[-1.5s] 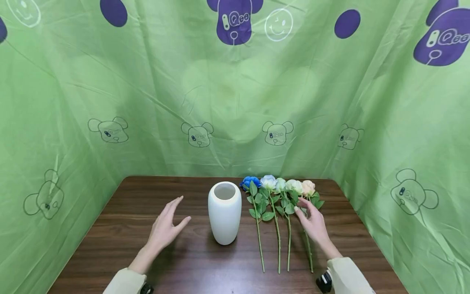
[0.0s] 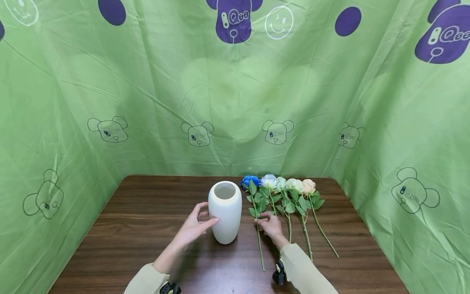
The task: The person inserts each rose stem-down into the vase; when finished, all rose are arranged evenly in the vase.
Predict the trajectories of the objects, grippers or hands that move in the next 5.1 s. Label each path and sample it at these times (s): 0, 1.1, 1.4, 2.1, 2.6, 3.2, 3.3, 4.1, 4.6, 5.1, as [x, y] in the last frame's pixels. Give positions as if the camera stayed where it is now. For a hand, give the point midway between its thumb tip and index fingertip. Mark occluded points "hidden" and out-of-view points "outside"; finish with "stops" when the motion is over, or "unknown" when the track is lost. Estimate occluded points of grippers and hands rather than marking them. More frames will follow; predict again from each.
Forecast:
blue rose: [254, 200] [260, 193] [261, 185] [277, 161] [294, 146] [305, 133] [301, 130] [205, 139] [201, 151] [206, 171]
right hand: [257, 220] [261, 216] [263, 211] [270, 191] [276, 171] [276, 152] [272, 153] [221, 183] [222, 189] [233, 188]

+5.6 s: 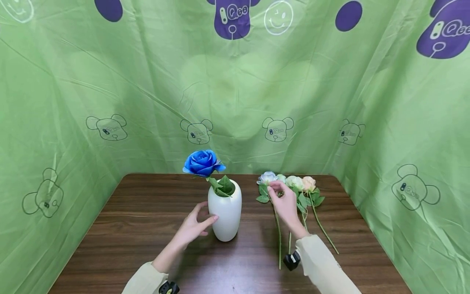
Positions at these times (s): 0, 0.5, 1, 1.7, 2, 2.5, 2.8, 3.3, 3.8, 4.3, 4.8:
pale blue-white rose: [266, 186] [266, 186] [268, 192] [269, 178] [272, 163] [287, 137] [301, 127] [281, 108] [230, 128] [223, 142] [225, 156]
right hand: [268, 188] [279, 210] [275, 217] [272, 207] [273, 198] [277, 177] [283, 160] [259, 156] [230, 177] [231, 189] [239, 188]

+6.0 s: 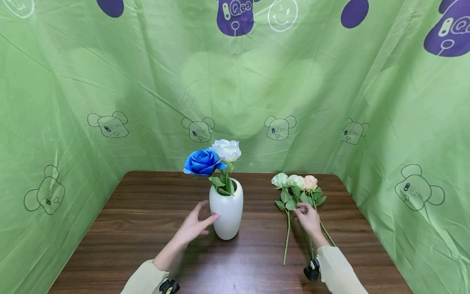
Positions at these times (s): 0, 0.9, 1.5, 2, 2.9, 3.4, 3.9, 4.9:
pale green rose: [285, 197] [284, 197] [282, 189] [282, 168] [293, 134] [301, 117] [269, 110] [244, 138]
right hand: [296, 209] [288, 217] [283, 211] [281, 198] [281, 168] [279, 150] [251, 163] [234, 188]

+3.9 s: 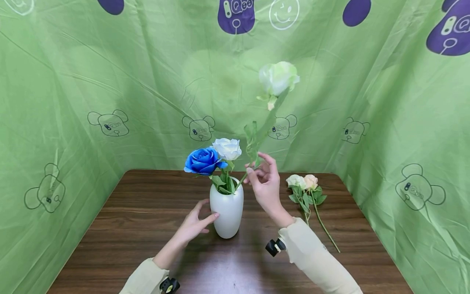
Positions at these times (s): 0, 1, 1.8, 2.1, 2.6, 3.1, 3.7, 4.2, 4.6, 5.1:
pale green rose: [270, 109] [245, 137] [243, 146] [242, 148] [240, 154] stops
right hand: [252, 162] [234, 187] [243, 162] [240, 165] [237, 172] [240, 173] [258, 184] [280, 193] [297, 200] [306, 212]

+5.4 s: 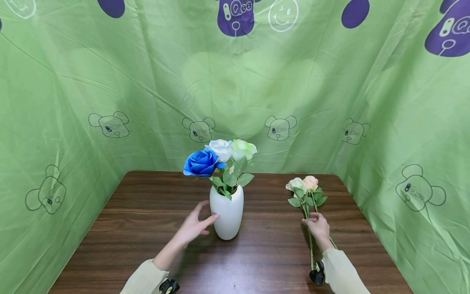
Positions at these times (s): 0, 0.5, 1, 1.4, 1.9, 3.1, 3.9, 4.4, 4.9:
cream rose: [300, 198] [301, 200] [294, 188] [288, 179] [285, 167] [318, 134] [239, 138] [210, 159] [215, 166]
right hand: [307, 219] [307, 219] [296, 208] [291, 202] [288, 195] [293, 155] [240, 178] [229, 191] [233, 178]

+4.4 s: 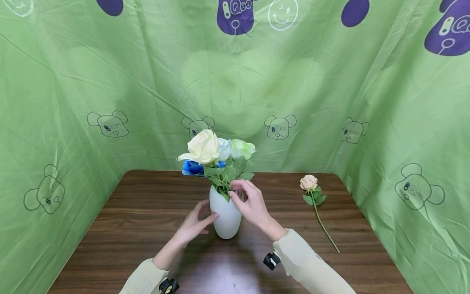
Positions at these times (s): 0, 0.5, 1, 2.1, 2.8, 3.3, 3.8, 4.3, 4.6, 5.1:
cream rose: [210, 158] [214, 166] [207, 173] [220, 174] stops
right hand: [229, 190] [232, 177] [218, 184] [233, 183] [273, 190] [292, 199] [309, 205] [319, 212] [319, 216] [316, 218]

